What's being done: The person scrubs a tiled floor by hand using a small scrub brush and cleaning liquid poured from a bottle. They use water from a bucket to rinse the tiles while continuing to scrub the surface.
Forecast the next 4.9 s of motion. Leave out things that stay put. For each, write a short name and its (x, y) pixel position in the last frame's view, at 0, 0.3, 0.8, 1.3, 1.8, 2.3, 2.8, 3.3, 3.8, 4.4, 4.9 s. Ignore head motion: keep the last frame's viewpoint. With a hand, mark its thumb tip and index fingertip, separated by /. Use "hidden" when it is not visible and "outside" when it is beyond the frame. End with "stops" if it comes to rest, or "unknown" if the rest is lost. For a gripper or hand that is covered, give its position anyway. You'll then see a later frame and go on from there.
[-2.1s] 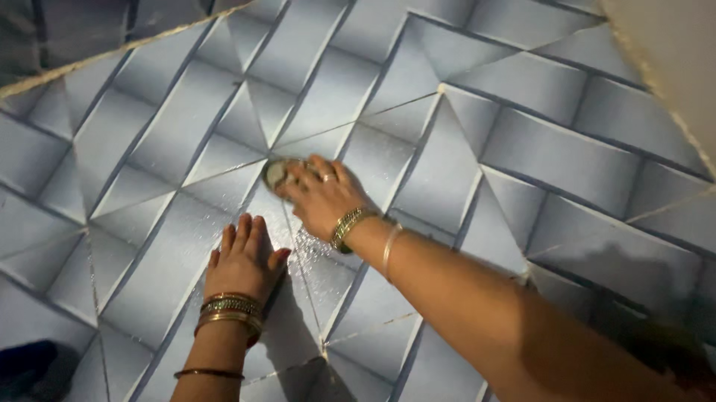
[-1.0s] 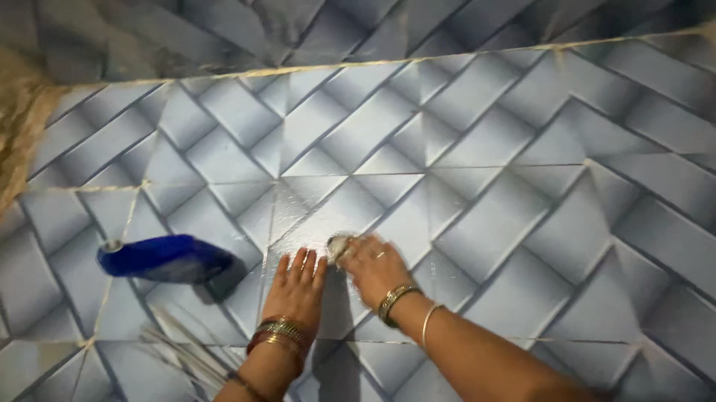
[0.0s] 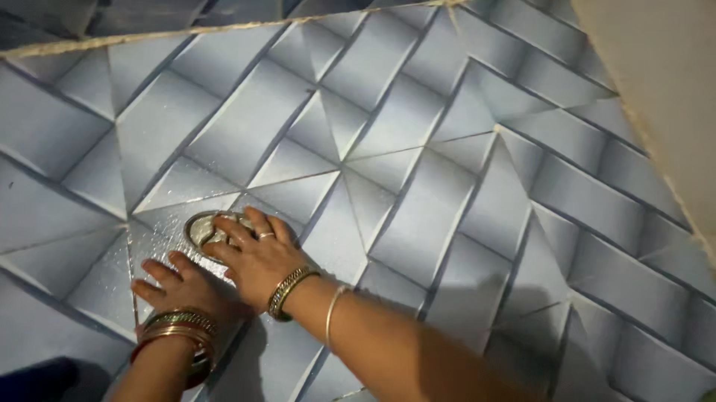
oval scrub brush: (222, 236) (297, 199) (372, 251) (433, 255) (393, 235) (369, 247) (379, 267) (403, 266) (436, 242) (407, 191) (356, 228)
left hand: (259, 311)/(168, 250) (270, 316)/(204, 250) (369, 300)/(325, 237) (384, 325)/(334, 268) (391, 353)/(315, 282) (366, 339)/(290, 280) (363, 276)/(319, 258) (406, 325)/(352, 256) (405, 319)/(342, 250) (395, 290)/(332, 242) (396, 310)/(331, 247)
right hand: (238, 274)/(209, 247) (292, 238)/(277, 206) (381, 284)/(360, 256) (432, 289)/(417, 260) (398, 277)/(377, 246) (389, 283)/(359, 254) (401, 301)/(378, 279) (417, 307)/(396, 282) (452, 278)/(428, 257) (406, 227)/(396, 195) (365, 261)/(346, 238)

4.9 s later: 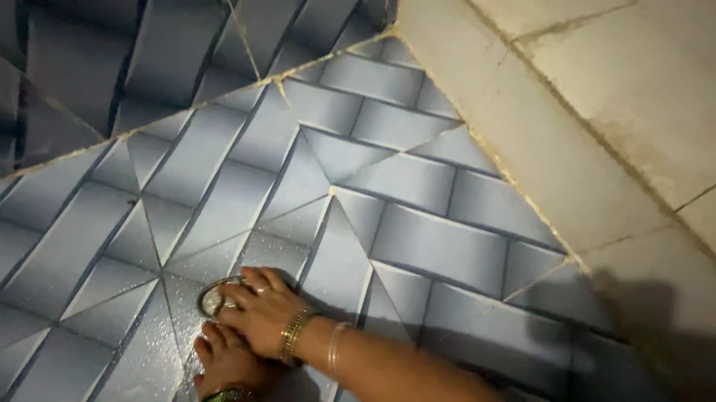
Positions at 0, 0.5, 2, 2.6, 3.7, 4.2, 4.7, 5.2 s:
oval scrub brush: (227, 298) (250, 280) (279, 284) (329, 256) (206, 334) (149, 388) outside (72, 386)
left hand: (297, 363)/(222, 320) (303, 349)/(221, 308) (312, 376)/(260, 311) (313, 379)/(265, 310) outside/(182, 364) outside outside/(7, 393) outside
right hand: (241, 329)/(221, 311) (266, 314)/(242, 295) (293, 315)/(273, 289) (327, 288)/(320, 261) (215, 378)/(195, 343) outside/(142, 391) outside outside

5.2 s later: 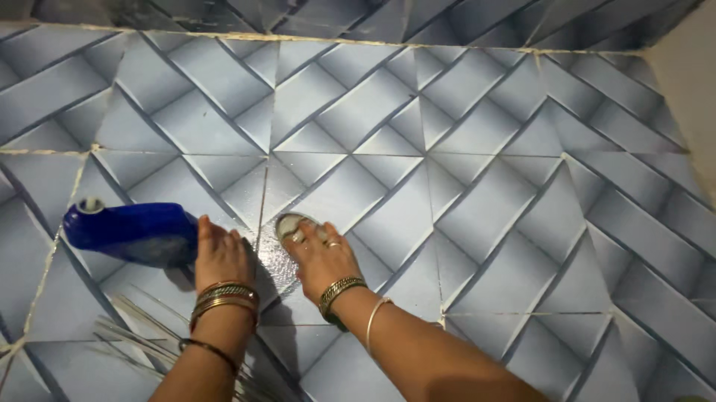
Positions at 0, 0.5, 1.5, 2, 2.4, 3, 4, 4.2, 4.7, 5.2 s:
oval scrub brush: (300, 236) (267, 240) (229, 259) (210, 239) (162, 249) (248, 225) (175, 271) (241, 281) (317, 256) (297, 222)
blue cleaner bottle: (132, 233) (118, 238) outside stops
left hand: (237, 272)/(236, 228) (236, 270)/(222, 240) (246, 275)/(239, 237) (251, 244)/(203, 211) (194, 245)/(143, 245) (260, 250)/(247, 224) (190, 273)/(159, 255) (258, 286)/(229, 264) (278, 272)/(259, 262) (351, 294)/(255, 257)
right hand: (295, 276)/(277, 246) (277, 281)/(256, 250) (284, 282)/(277, 250) (276, 292)/(267, 258) (274, 286)/(267, 253) (272, 290)/(267, 253) (283, 294)/(274, 258) (286, 289)/(270, 261) (298, 288)/(283, 257) (296, 255)/(275, 220)

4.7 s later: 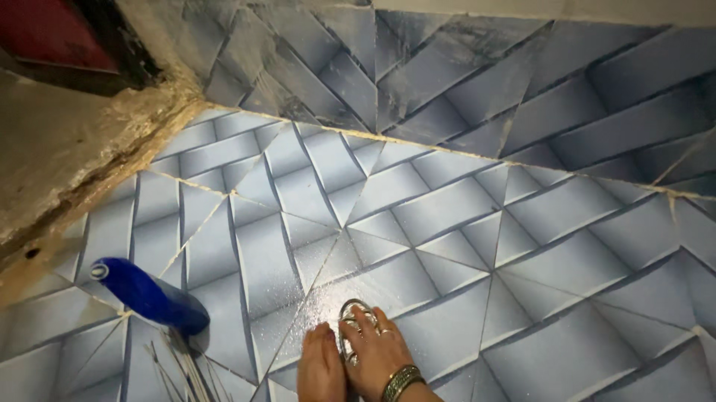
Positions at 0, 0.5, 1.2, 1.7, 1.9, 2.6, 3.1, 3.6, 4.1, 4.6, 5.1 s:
oval scrub brush: (358, 328) (349, 293) (397, 229) (331, 273) (305, 311) (351, 316) (298, 369) stops
left hand: (339, 338)/(329, 323) (387, 382)/(323, 315) (381, 328)/(318, 284) (349, 362)/(299, 319) (324, 392)/(284, 339) outside/(293, 354) (233, 383)/(229, 335) outside outside outside/(119, 378) outside
right hand: (345, 357)/(343, 324) (352, 326)/(346, 290) (380, 259)/(392, 234) (325, 317)/(328, 280) (317, 342)/(312, 308) (354, 349)/(361, 311) (239, 370)/(256, 325) outside outside outside (235, 399)/(239, 401)

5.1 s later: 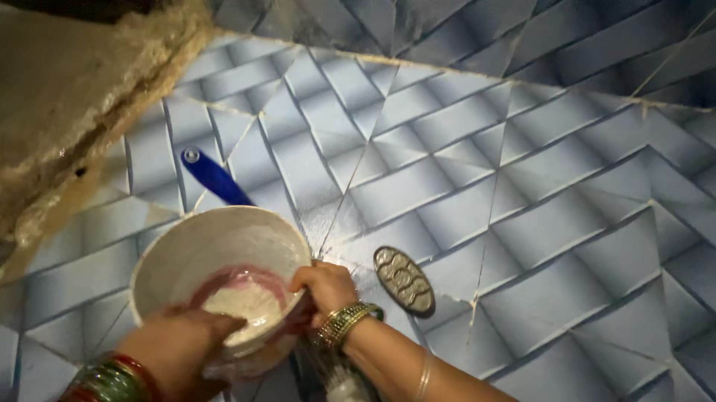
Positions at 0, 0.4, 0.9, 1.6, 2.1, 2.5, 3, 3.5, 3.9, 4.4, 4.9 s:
oval scrub brush: (404, 281) (404, 281) (427, 262) (458, 236) (448, 217) (415, 162) (409, 141) (409, 119) (414, 159) (506, 126) (452, 152)
white plastic bucket: (224, 290) (321, 264) (326, 254) (260, 243) (260, 243) hidden hidden hidden hidden hidden hidden
left hand: (220, 384)/(239, 332) (312, 323)/(320, 303) (303, 302)/(320, 276) (419, 312)/(399, 268) (428, 270)/(415, 235) (463, 262)/(427, 210) (475, 245)/(426, 200) (478, 233)/(429, 190) (471, 224)/(415, 183) (460, 239)/(429, 211) (482, 197)/(445, 163)
right hand: (296, 280)/(297, 283) (388, 229)/(376, 238) (386, 221)/(380, 220) (441, 250)/(448, 221) (450, 241)/(432, 212) (411, 176)/(416, 149) (403, 149)/(405, 131) (398, 132)/(406, 119) (415, 178)/(411, 153) (484, 138)/(495, 123) (449, 156)/(444, 138)

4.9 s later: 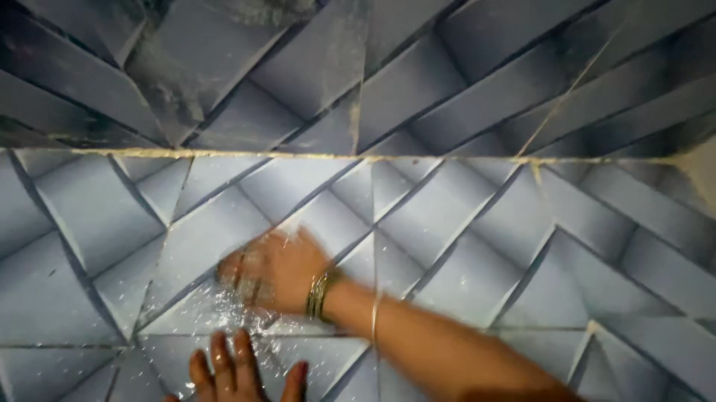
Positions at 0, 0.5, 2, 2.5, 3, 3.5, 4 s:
oval scrub brush: (248, 277) (204, 181) (207, 259) (248, 249) (300, 259) (364, 213) (373, 289)
left hand: (303, 348)/(236, 304) (300, 348)/(228, 315) (282, 307)/(204, 289) (284, 304)/(207, 289) (283, 323)/(225, 296) (349, 328)/(328, 291) (356, 330)/(334, 290)
right hand: (239, 293)/(234, 255) (188, 203)/(196, 185) (211, 279)/(185, 244) (251, 279)/(230, 245) (294, 293)/(281, 252) (352, 232)/(350, 205) (365, 296)/(351, 260)

